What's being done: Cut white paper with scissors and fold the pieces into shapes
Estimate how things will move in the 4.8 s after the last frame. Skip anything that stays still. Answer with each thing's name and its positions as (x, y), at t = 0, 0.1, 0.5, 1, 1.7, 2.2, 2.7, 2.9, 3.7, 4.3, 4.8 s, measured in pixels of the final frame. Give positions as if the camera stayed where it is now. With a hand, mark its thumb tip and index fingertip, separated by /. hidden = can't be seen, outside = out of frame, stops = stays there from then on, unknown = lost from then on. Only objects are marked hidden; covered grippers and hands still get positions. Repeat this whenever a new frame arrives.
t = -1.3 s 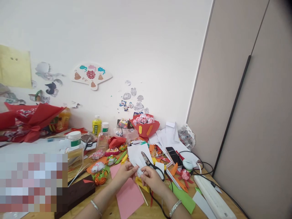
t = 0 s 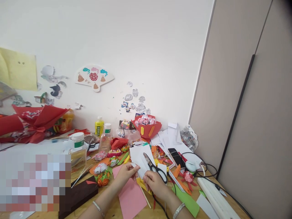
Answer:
small folded white paper strip: (141, 172) (140, 172) (141, 175) (139, 174) (138, 173) (155, 164) (170, 156) hidden hidden hidden hidden
folded yellow paper strip: (142, 186) (142, 186) (142, 186) (142, 186) (142, 186) (142, 186) (145, 186) (145, 184) (141, 182) (142, 175) (141, 171)
left hand: (141, 165)/(137, 172) (142, 167)/(138, 175) (145, 171)/(141, 181) (143, 167)/(140, 179) (134, 160)/(143, 169) (140, 166)/(140, 174) (139, 184)/(143, 180) (138, 185)/(142, 183) (137, 179)/(139, 178) (144, 171)/(142, 172) (142, 167)/(138, 171)
right hand: (143, 176)/(145, 184) (143, 176)/(145, 184) (142, 175)/(144, 187) (141, 176)/(144, 187) (141, 177)/(145, 185) (157, 164)/(157, 170) (169, 156)/(171, 161) (155, 165)/(156, 169) (145, 181)/(143, 181) (145, 177)/(143, 177) (145, 176)/(142, 178)

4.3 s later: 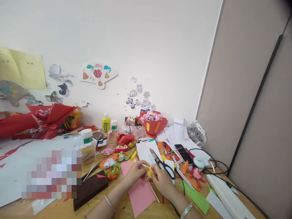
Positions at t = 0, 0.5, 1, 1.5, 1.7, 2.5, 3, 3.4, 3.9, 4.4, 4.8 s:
folded yellow paper strip: (149, 171) (148, 167) (148, 168) (151, 160) (168, 151) (172, 160) stops
long white paper piece: hidden hidden hidden hidden hidden (147, 169) (147, 169) (150, 173) (150, 175) (151, 175) (150, 172)
left hand: (151, 167)/(149, 168) (149, 163)/(145, 166) (146, 159)/(143, 166) (144, 156)/(143, 162) (140, 160)/(141, 163) (144, 164)/(144, 171) (148, 162)/(147, 164) (155, 174)/(149, 173) (155, 170)/(152, 178) (155, 170)/(149, 180) (152, 168)/(146, 176)
right hand: (152, 172)/(150, 172) (152, 171)/(149, 174) (151, 169)/(150, 177) (157, 163)/(158, 171) (170, 155)/(170, 161) (152, 172)/(148, 164) (150, 170)/(147, 167) (152, 165)/(152, 164) (154, 166)/(155, 168) (153, 169)/(152, 171) (154, 168)/(153, 172)

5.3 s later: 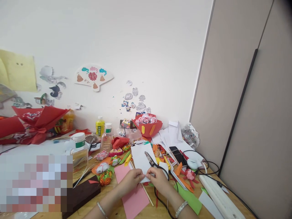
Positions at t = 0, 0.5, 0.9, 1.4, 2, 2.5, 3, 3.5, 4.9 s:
long white paper piece: (145, 178) (145, 173) (146, 172) (146, 176) (146, 176) (146, 183) (147, 182) (147, 180) (149, 186)
left hand: (146, 174)/(140, 180) (143, 167)/(139, 175) (143, 167)/(139, 179) (143, 174)/(142, 175) (149, 174)/(148, 179) (148, 173)/(152, 181) (150, 175)/(152, 184) (150, 176)/(147, 180) (147, 170)/(143, 172)
right hand: (147, 175)/(146, 178) (149, 169)/(149, 173) (151, 165)/(150, 167) (150, 168)/(149, 166) (151, 164)/(148, 163) (148, 166)/(151, 167) (149, 165)/(150, 167) (147, 168)/(147, 165) (147, 172)/(146, 175)

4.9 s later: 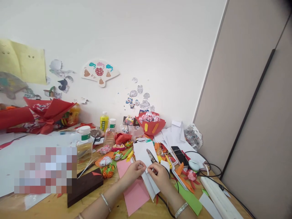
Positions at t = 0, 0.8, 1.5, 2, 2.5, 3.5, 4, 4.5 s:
long white paper piece: (150, 182) (151, 183) (151, 183) (151, 184) (151, 183) (148, 176) (145, 161) (146, 160)
left hand: (148, 167)/(145, 168) (148, 168)/(145, 171) (148, 168)/(145, 171) (147, 169)/(145, 173) (147, 169)/(144, 174) (146, 172)/(146, 178) (146, 167)/(141, 168) (148, 166)/(142, 171)

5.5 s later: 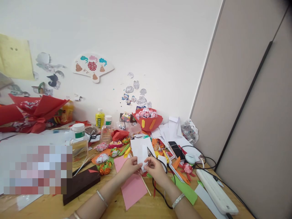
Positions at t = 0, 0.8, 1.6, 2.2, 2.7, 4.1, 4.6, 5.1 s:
long white paper piece: (143, 158) (143, 158) (144, 159) (144, 158) (144, 158) (144, 158) (146, 162) (147, 165)
right hand: (145, 167)/(144, 163) (144, 168)/(146, 163) (145, 166)/(146, 160) (142, 170)/(144, 158) (145, 164)/(145, 156) unknown

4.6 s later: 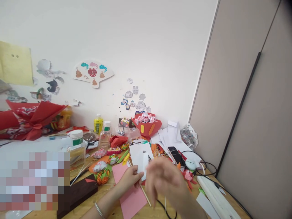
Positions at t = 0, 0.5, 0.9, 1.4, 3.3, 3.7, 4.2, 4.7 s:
long white paper piece: (145, 169) (147, 173) (142, 181) (143, 180) (143, 181) (144, 178) (140, 169) (142, 161)

